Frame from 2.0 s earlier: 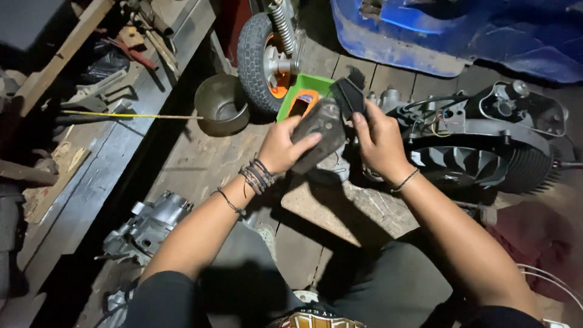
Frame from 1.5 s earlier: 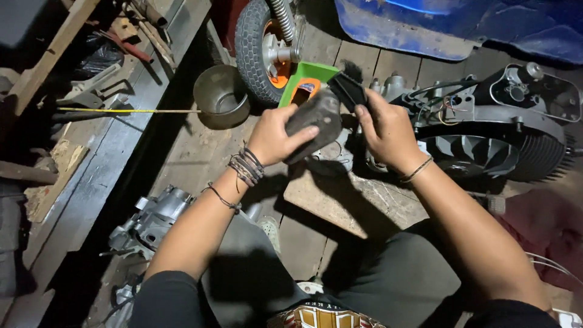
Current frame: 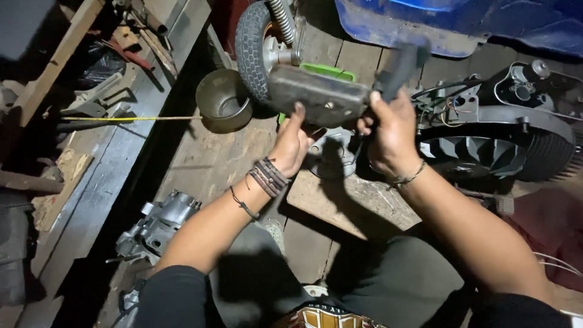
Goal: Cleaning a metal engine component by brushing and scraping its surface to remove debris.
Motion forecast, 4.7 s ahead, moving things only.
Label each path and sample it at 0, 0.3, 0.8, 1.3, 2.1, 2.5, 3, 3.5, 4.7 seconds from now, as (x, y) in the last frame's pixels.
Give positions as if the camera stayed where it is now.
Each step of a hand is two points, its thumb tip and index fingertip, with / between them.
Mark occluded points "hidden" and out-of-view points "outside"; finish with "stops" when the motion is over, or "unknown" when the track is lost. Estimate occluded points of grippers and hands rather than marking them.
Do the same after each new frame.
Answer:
grey oblong metal engine cover: (319, 96) (274, 79) (282, 87) (285, 90) (266, 84) (272, 86) (273, 88) (289, 100) (315, 125)
black comb brush with pointed handle: (397, 73) (356, 86) (336, 99) (332, 101) (326, 109) (376, 85) (381, 125) (379, 121) (410, 109)
left hand: (302, 98)/(319, 102) (254, 71)/(254, 82) (282, 84)/(265, 81) (289, 80)/(274, 85) (263, 73)/(251, 77) (270, 75)/(259, 76) (276, 79)/(262, 77) (297, 94)/(281, 93) (315, 146)/(308, 114)
right hand: (374, 87)/(382, 85) (354, 100)/(347, 95) (341, 116)/(333, 124) (341, 119)/(331, 101) (333, 124)/(329, 110) (363, 97)/(375, 119) (353, 113)/(362, 119) (349, 108)/(357, 113) (381, 93)/(385, 96)

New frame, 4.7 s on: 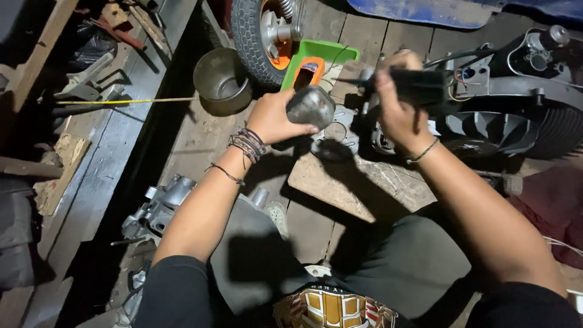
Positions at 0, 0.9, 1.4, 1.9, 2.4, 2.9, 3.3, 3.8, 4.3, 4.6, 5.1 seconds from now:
grey oblong metal engine cover: (311, 108) (313, 117) (311, 100) (306, 96) (308, 100) (318, 109) (318, 110) (294, 94) (308, 98) (308, 100) (281, 85)
black comb brush with pointed handle: (410, 87) (396, 80) (361, 78) (351, 67) (340, 71) (335, 77) (333, 80) (343, 74) (349, 67) (348, 65) (337, 73)
left hand: (312, 131)/(303, 97) (314, 138)/(298, 114) (315, 122)/(294, 103) (323, 111)/(291, 92) (326, 113)/(297, 96) (331, 124)/(304, 104) (333, 123)/(305, 106) (315, 102)/(285, 88) (326, 109)/(298, 92) (324, 105)/(301, 89) (292, 81)/(278, 71)
right hand: (378, 70)/(383, 73) (365, 77)/(367, 81) (347, 93)/(373, 107) (364, 76)/(356, 80) (355, 79)/(353, 76) (348, 85)/(346, 72) (346, 87)/(339, 74) (355, 82)/(350, 74) (355, 79)/(353, 71) (356, 77)/(352, 72) (343, 91)/(343, 81)

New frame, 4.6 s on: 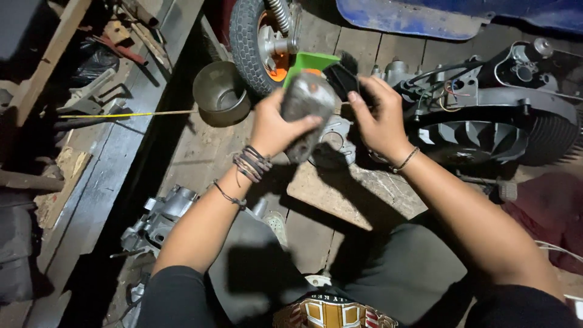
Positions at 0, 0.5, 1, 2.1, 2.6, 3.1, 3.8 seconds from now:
grey oblong metal engine cover: (306, 113) (280, 99) (307, 110) (300, 105) (281, 92) (311, 113) (308, 115)
black comb brush with pointed handle: (345, 80) (334, 88) (348, 75) (337, 79) (336, 84) (342, 74) (332, 82)
left hand: (322, 119)/(299, 103) (291, 95)/(277, 85) (323, 115)/(305, 98) (314, 103)/(294, 98) (291, 87)/(276, 84) (324, 123)/(302, 102) (324, 123)/(299, 107)
right hand: (352, 92)/(349, 87) (341, 105)/(340, 95) (351, 94)/(353, 82) (343, 97)/(340, 82) (342, 101)/(342, 85) (350, 92)/(347, 78) (340, 95)/(338, 79)

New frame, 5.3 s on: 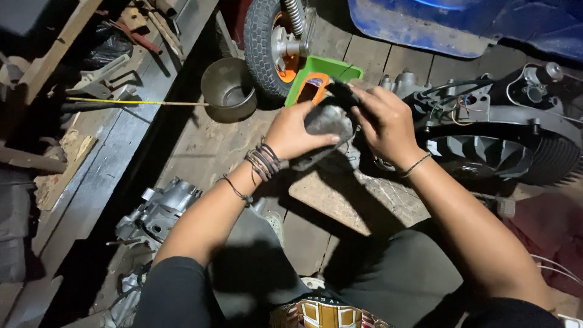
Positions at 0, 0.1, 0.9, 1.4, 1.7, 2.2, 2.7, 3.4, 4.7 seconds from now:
grey oblong metal engine cover: (325, 130) (320, 121) (302, 101) (328, 124) (329, 130) (308, 104) (308, 106) (298, 98) (272, 78)
black comb brush with pointed handle: (343, 94) (342, 95) (355, 91) (344, 94) (340, 101) (361, 82) (356, 83) (346, 88) (329, 110)
left hand: (339, 140)/(318, 120) (332, 134)/(309, 116) (318, 108)/(295, 94) (334, 140)/(316, 119) (331, 147)/(314, 127) (324, 107)/(304, 95) (323, 107)/(307, 93) (294, 88)/(290, 83) (254, 70)/(262, 66)
right hand: (354, 107)/(350, 89) (354, 107)/(350, 89) (366, 104)/(362, 87) (353, 105)/(353, 90) (352, 109)/(349, 94) (368, 95)/(362, 82) (364, 98)/(358, 85) (353, 103)/(350, 90) (334, 123)/(331, 116)

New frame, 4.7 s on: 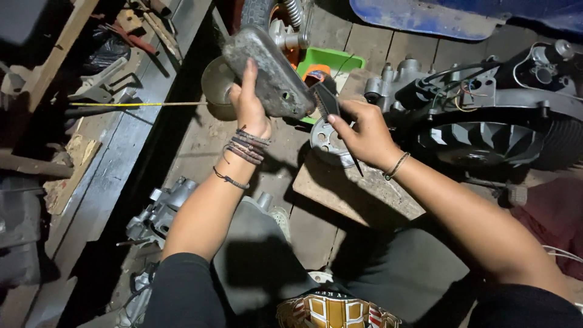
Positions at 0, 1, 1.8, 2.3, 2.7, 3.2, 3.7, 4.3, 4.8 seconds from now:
grey oblong metal engine cover: (269, 74) (269, 72) (311, 96) (304, 96) (307, 106) (330, 124) (348, 82) (268, 78) (276, 89)
black comb brush with pointed handle: (328, 104) (330, 102) (346, 86) (345, 82) (347, 78) (345, 79) (434, 46) (335, 93) (328, 94)
left hand: (250, 66)/(258, 62) (256, 57)/(251, 58) (313, 92)/(302, 89) (317, 92)/(303, 87) (323, 106)/(304, 98) (334, 143)/(318, 119) (306, 98)/(312, 96) (253, 54)/(250, 57) (273, 71)/(255, 81)
right hand: (334, 118)/(330, 111) (335, 116)/(334, 108) (345, 102)/(348, 97) (348, 100)/(347, 93) (352, 95)/(350, 84) (352, 95)/(345, 86) (424, 62)/(415, 60) (340, 108)/(335, 99) (333, 110)/(330, 101)

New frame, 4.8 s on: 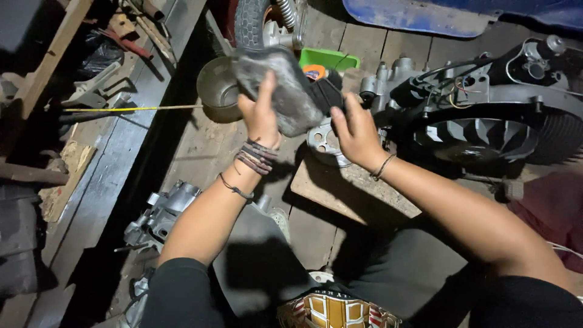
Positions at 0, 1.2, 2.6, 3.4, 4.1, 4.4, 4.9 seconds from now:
grey oblong metal engine cover: (278, 89) (314, 105) (305, 90) (336, 67) (303, 98) (308, 108) (314, 113)
black comb brush with pointed handle: (329, 94) (355, 85) (375, 67) (397, 64) (435, 75) (423, 90) (401, 103)
left hand: (274, 72)/(257, 82) (320, 101)/(311, 92) (320, 109)/(313, 119) (315, 107)/(317, 92) (284, 84)/(314, 76) (295, 88)/(318, 93) (309, 89)/(321, 99)
right hand: (334, 110)/(331, 102) (357, 100)/(362, 104) (369, 80)/(364, 88) (372, 90)/(376, 67) (414, 74)/(387, 96) (386, 88)/(379, 90) (362, 112)/(358, 108)

